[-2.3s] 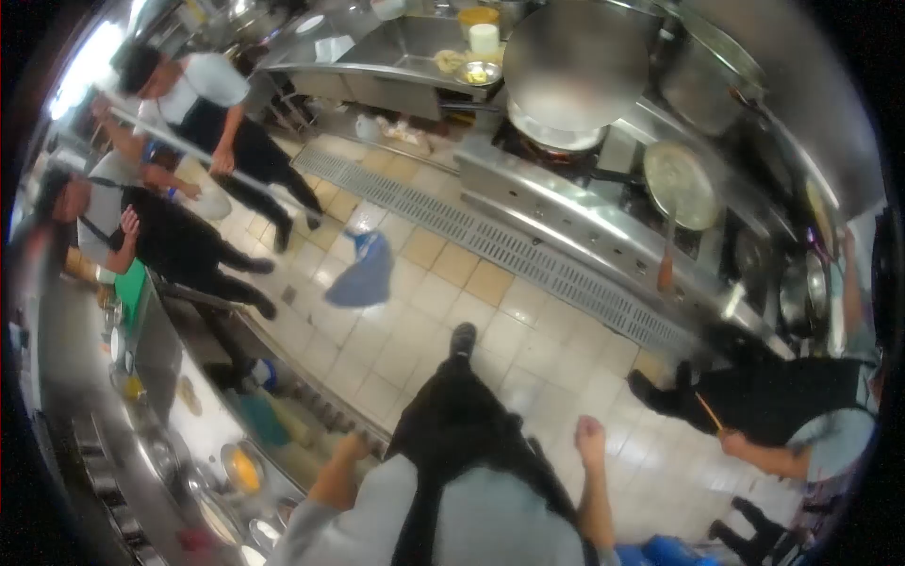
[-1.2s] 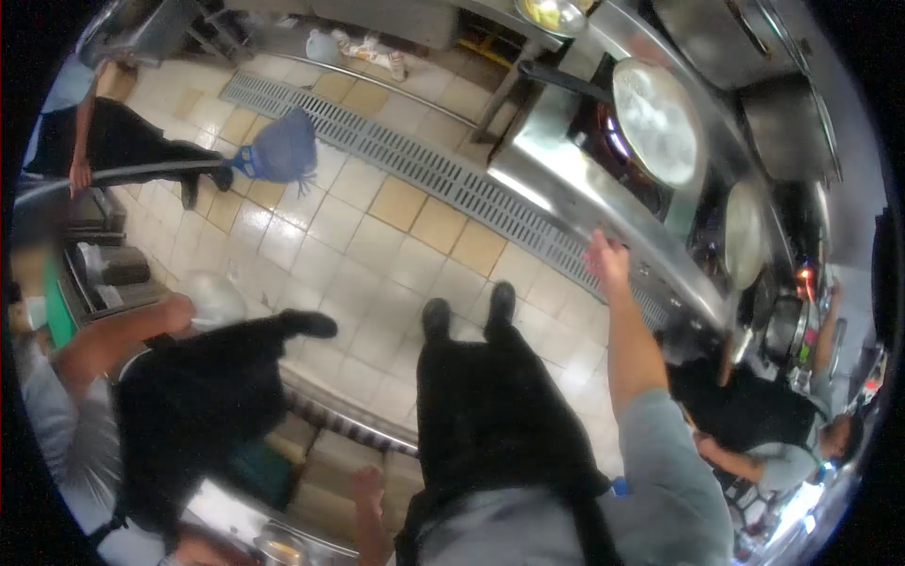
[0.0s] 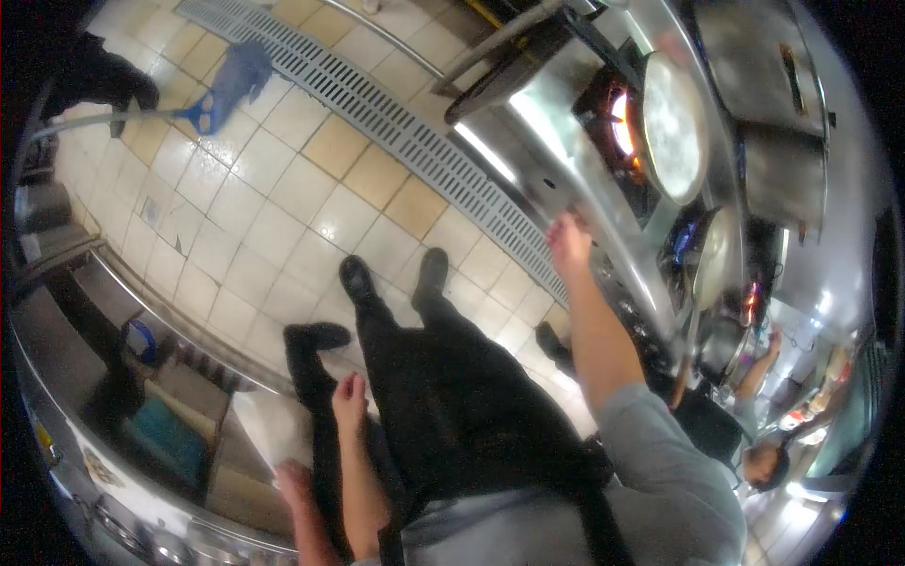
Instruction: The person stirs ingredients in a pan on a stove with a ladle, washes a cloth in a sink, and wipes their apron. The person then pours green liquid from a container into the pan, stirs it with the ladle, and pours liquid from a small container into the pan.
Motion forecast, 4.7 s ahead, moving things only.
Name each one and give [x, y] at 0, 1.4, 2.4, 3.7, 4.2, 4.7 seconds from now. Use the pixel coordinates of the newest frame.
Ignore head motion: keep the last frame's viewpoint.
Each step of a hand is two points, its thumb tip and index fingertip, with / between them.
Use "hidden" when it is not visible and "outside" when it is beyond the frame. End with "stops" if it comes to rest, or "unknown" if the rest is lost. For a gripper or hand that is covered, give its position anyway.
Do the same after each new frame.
left hand: [359, 377]/[357, 373] [353, 420]/[347, 420] [350, 427]/[336, 421] [351, 425]/[340, 428] [349, 425]/[336, 426] [273, 408]/[242, 392]
right hand: [561, 213]/[561, 215] [559, 214]/[556, 217] [561, 215]/[560, 218] [559, 213]/[561, 217] [560, 215]/[561, 218] [548, 305]/[548, 293]

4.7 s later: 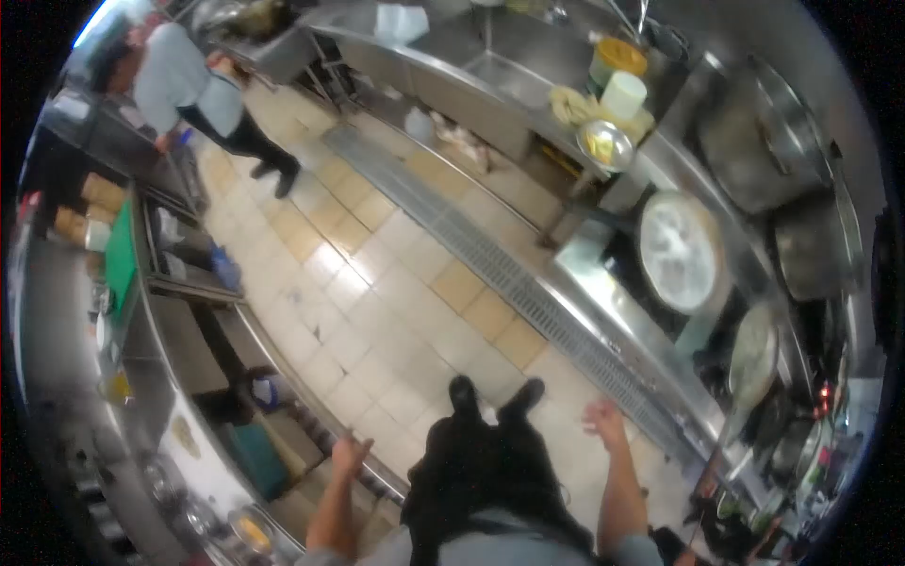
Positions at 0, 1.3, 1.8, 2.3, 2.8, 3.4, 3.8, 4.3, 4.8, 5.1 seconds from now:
yellow cloth: [568, 106] [584, 108] [527, 134] [640, 309] [688, 334] [705, 333] [713, 407] [657, 438] [585, 350] [528, 286]
left hand: [371, 441]/[352, 427] [565, 106]/[576, 93] [518, 132]/[517, 123] [631, 341]/[642, 319] [680, 367]/[691, 358] [687, 367]/[698, 354] [693, 421]/[704, 422] [667, 431]/[673, 427] [592, 353]/[596, 347] [526, 282]/[530, 273]
right hand: [589, 405]/[596, 401] [594, 425]/[597, 428] [600, 421]/[604, 422] [559, 525]/[559, 526] [591, 487]/[588, 485] [570, 508]/[566, 509] [553, 527]/[550, 528] [546, 516]/[543, 516] [577, 483]/[577, 479] [558, 480]/[558, 478]

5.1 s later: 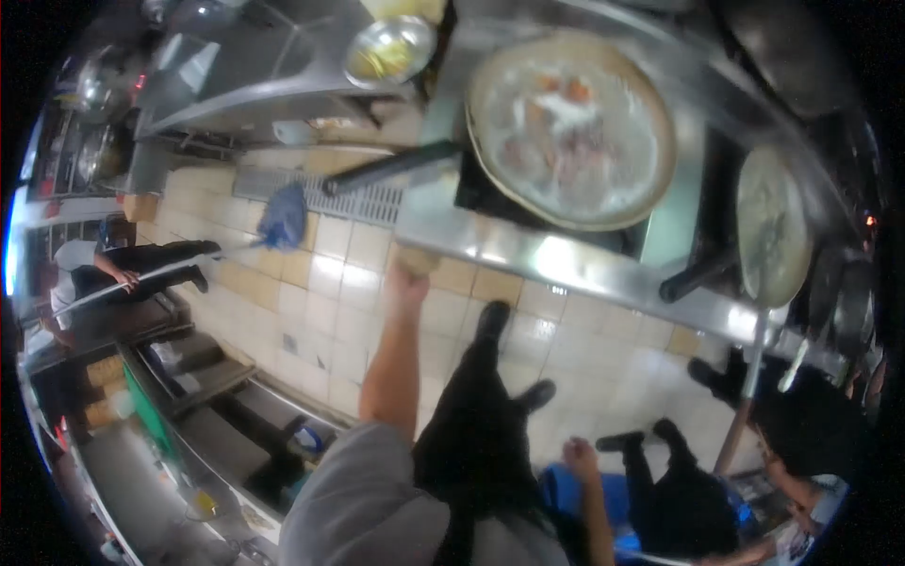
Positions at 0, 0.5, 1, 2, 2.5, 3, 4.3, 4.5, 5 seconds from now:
yellow cloth: [417, 260] [240, 239] [192, 72] outside outside outside hidden hidden hidden
round yellow lid: outside outside outside outside outside outside [317, 39] [321, 41] [318, 53]
left hand: [413, 257]/[415, 242] [226, 234]/[234, 216] [191, 67]/[194, 62] outside outside outside [308, 40]/[299, 42] [318, 40]/[300, 33] outside
right hand: [567, 445]/[570, 439] [606, 428]/[605, 425] [628, 406]/[626, 403] [564, 384]/[579, 372] [556, 394]/[570, 385] [544, 389]/[557, 379] [573, 429]/[579, 419] [563, 408]/[569, 400] [547, 406]/[554, 403]

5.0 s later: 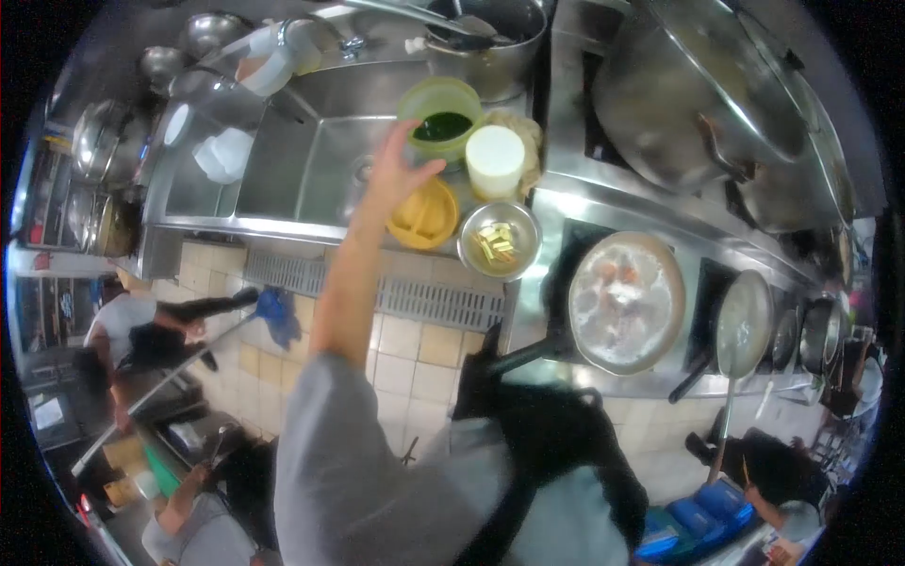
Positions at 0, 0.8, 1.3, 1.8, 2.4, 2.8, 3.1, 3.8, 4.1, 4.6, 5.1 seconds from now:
green translucent plastic container: [440, 120] [351, 147] [679, 254] [802, 352] [792, 333] [787, 336] [782, 338] [804, 328] [799, 325] [794, 323] [789, 324]
metal ladle with wooden handle: [728, 403] [728, 403] [724, 402] [739, 398] [756, 411] [752, 415] [749, 421] [749, 414] [761, 413] [751, 427] [754, 417]
left hand: [436, 159]/[409, 124] [316, 184]/[297, 181] [633, 338]/[640, 336] [789, 382]/[803, 357] [784, 354]/[797, 329] [779, 353]/[791, 333] [774, 351]/[785, 333] [797, 352]/[806, 322] [793, 347]/[802, 318] [787, 342]/[798, 318] [783, 344]/[794, 320]
right hand: [597, 464]/[599, 460] [637, 471]/[634, 468] [706, 470]/[697, 461] [738, 428]/[727, 417] [734, 448]/[746, 431] [731, 450]/[744, 434] [731, 451]/[745, 435] [741, 443]/[736, 429] [747, 447]/[747, 429] [736, 456]/[736, 440] [739, 454]/[741, 431]

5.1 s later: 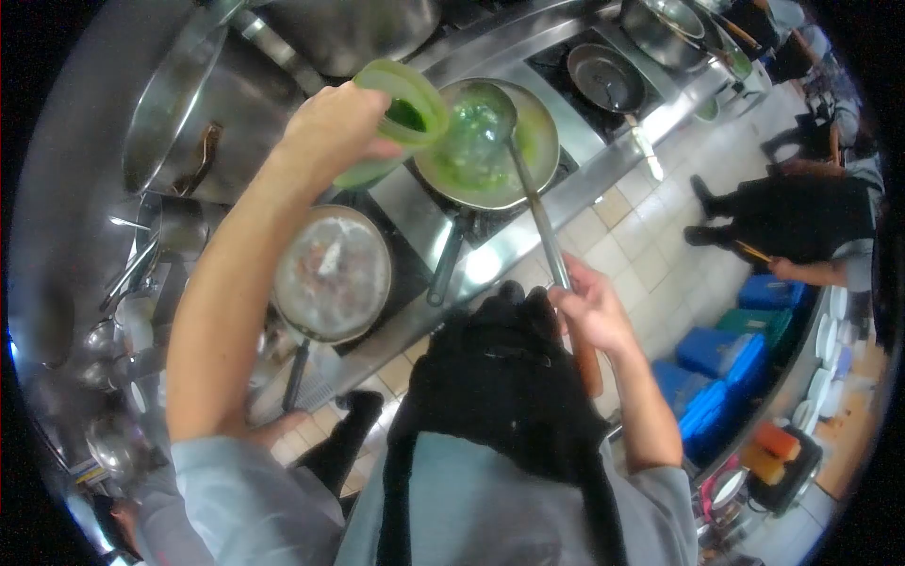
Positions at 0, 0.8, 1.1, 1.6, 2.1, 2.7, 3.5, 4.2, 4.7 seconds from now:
green translucent plastic container: [394, 116] [445, 107] [448, 101] [384, 107] [374, 110] [370, 116] [375, 114] [379, 115] [390, 111]
metal ladle with wooden handle: [542, 224] [579, 213] [570, 231] [528, 228] [558, 213] [522, 227] [554, 263] [561, 210] [536, 241]
left hand: [392, 148]/[369, 117] [427, 147]/[415, 114] [433, 146]/[416, 111] [388, 143]/[359, 110] [378, 148]/[349, 117] [376, 149]/[344, 120] [374, 147]/[346, 121] [371, 151]/[352, 122] [385, 146]/[366, 118]
right hand: [554, 292]/[548, 255] [588, 285]/[596, 245] [584, 298]/[589, 262] [545, 285]/[531, 258] [567, 272]/[575, 238] [549, 290]/[534, 261] [596, 343]/[593, 295] [576, 266]/[582, 225] [561, 291]/[544, 271]

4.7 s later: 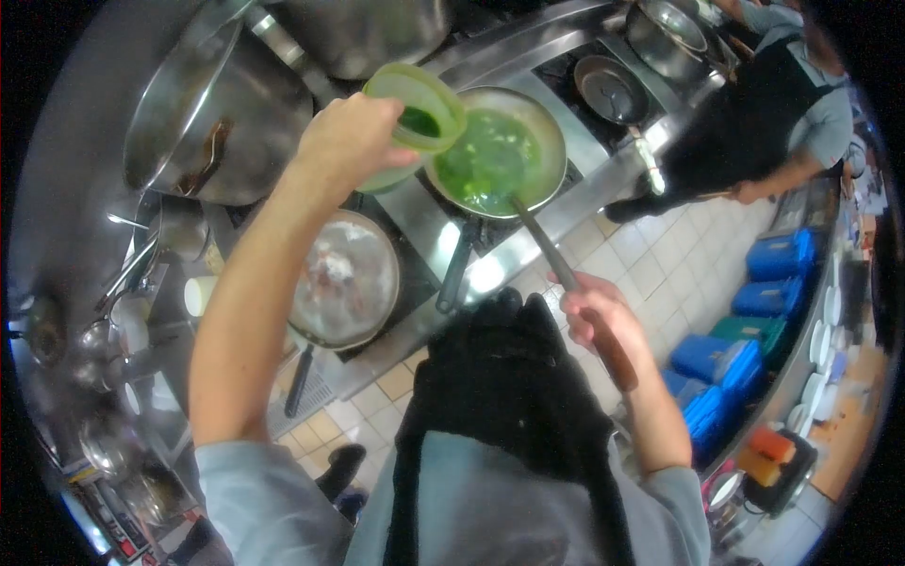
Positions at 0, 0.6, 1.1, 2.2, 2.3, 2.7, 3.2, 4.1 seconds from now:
green translucent plastic container: [412, 119] [439, 116] [472, 124] [373, 144] [362, 155] [321, 266] [151, 407] [161, 311]
metal ladle with wooden handle: [550, 252] [569, 226] [575, 235] [582, 211] [581, 210] [562, 228] [542, 232] [543, 239]
left hand: [405, 154]/[386, 125] [434, 151]/[412, 117] [449, 166]/[441, 132] [387, 200]/[331, 182] [385, 214]/[328, 195] [364, 331]/[311, 322] [183, 430]/[171, 440] [176, 320]/[162, 321]
right hand: [574, 300]/[556, 281] [592, 293]/[589, 249] [605, 298]/[601, 255] [594, 289]/[590, 248] [593, 284]/[591, 248] [586, 278]/[575, 255] [519, 267]/[510, 244] [321, 364]/[328, 350]

